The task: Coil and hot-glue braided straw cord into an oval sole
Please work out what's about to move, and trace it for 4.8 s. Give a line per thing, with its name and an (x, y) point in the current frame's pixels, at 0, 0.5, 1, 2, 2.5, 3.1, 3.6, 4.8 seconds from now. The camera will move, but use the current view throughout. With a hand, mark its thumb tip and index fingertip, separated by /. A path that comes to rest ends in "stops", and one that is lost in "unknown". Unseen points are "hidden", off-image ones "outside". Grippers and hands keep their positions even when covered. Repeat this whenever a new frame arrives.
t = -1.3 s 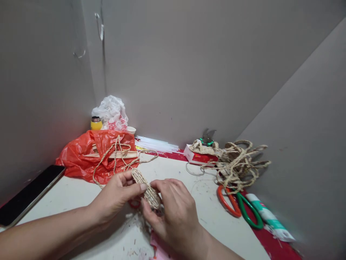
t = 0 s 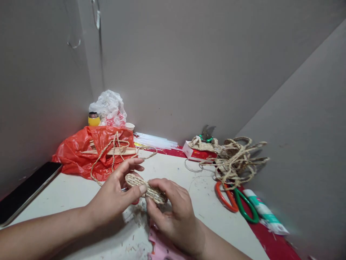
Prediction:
coiled straw cord sole: (146, 188) (145, 189) (145, 189) (147, 197) (146, 197) (145, 192) (145, 195) (146, 209)
left hand: (147, 185)/(143, 164) (147, 187)/(144, 169) (149, 189)/(145, 173) (151, 197)/(147, 195) (150, 198)/(145, 195) (152, 193)/(144, 188) (154, 196)/(147, 188) (147, 215)/(154, 207)
right hand: (152, 196)/(148, 189) (147, 198)/(144, 189) (152, 185)/(149, 186) (151, 199)/(145, 208) (149, 202)/(145, 209) (144, 201)/(147, 215) (147, 206)/(149, 222) (152, 214)/(149, 227)

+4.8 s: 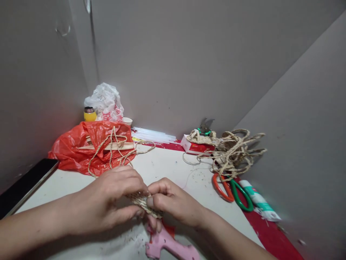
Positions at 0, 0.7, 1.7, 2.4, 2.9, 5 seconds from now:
coiled straw cord sole: (143, 202) (142, 185) (136, 183) (135, 181) (135, 178) (128, 167)
left hand: (144, 208)/(151, 201) (134, 188)/(142, 183) (136, 189)/(140, 180) (134, 187)/(140, 181) (132, 185)/(139, 177) (137, 170)/(138, 175)
right hand: (149, 207)/(146, 220) (150, 199)/(143, 181) (154, 189)/(146, 179) (158, 180)/(152, 183) (160, 175)/(152, 176) unknown

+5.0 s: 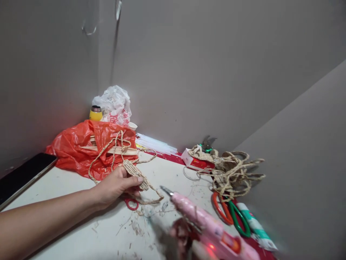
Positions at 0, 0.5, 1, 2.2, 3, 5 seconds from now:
coiled straw cord sole: (136, 175) (144, 183) (142, 181) (142, 182) (140, 178) (138, 176)
pink hot glue gun: hidden (190, 217) (190, 227) hidden (189, 220) hidden
left hand: (147, 180)/(145, 185) (152, 189)/(150, 197) (152, 186)/(150, 196) (151, 189)/(145, 193) (146, 183)/(144, 188) (140, 179)/(142, 182)

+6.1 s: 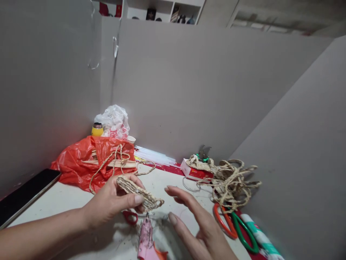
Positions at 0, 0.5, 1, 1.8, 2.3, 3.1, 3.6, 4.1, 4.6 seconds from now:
coiled straw cord sole: (138, 193) (138, 195) (139, 194) (139, 198) (139, 200) (147, 211) (156, 214) (152, 225) (150, 228)
left hand: (146, 198)/(142, 194) (146, 199)/(146, 192) (147, 196)/(146, 191) (145, 198)/(145, 192) (147, 199)/(145, 194) (152, 210)/(155, 206) (150, 204)/(156, 200) (154, 218)/(150, 216) (153, 219)/(152, 220)
right hand: (175, 216)/(170, 193) (164, 212)/(161, 213) (162, 221)/(160, 212) (163, 231)/(162, 214) (159, 215)/(161, 213) (155, 231)/(156, 202) (161, 231)/(157, 205) (162, 241)/(150, 211) (161, 242)/(152, 208)

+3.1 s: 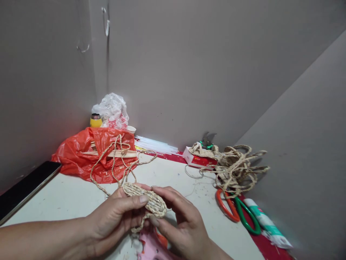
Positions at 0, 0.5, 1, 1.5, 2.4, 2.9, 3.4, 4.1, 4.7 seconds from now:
coiled straw cord sole: (144, 199) (154, 202) (149, 213) (148, 216) (155, 212) (155, 215) (156, 214) (148, 217) (147, 214)
left hand: (149, 198)/(153, 194) (147, 193)/(154, 189) (151, 206)/(148, 204) (151, 207)/(150, 207) (150, 207)/(148, 201) (152, 208)/(146, 202) (151, 211)/(147, 202) (154, 206)/(146, 197) (150, 206)/(144, 196)
right hand: (153, 218)/(154, 191) (160, 218)/(155, 194) (160, 227)/(147, 200) (160, 228)/(149, 197) (159, 202)/(158, 200) (159, 204)/(157, 201) (161, 203)/(159, 200) (151, 210)/(150, 203) (153, 210)/(150, 207)

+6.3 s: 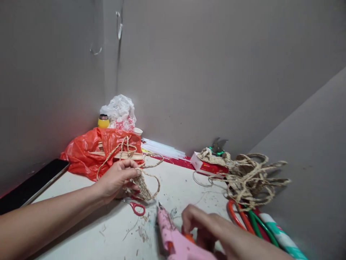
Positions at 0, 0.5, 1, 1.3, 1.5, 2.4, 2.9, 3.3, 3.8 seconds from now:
coiled straw cord sole: (141, 183) (141, 184) (150, 190) (150, 190) (148, 193) (151, 202) stops
pink hot glue gun: hidden (183, 205) (187, 203) (188, 204) (193, 202) (194, 206) (191, 208) (190, 211) (192, 212)
left hand: (145, 173)/(137, 172) (143, 174)/(139, 174) (150, 189)/(148, 183) (153, 194)/(149, 192) (152, 190)/(146, 187) (154, 194)/(150, 194) (155, 196)/(151, 194) (154, 197)/(151, 195) (153, 194)/(150, 192)

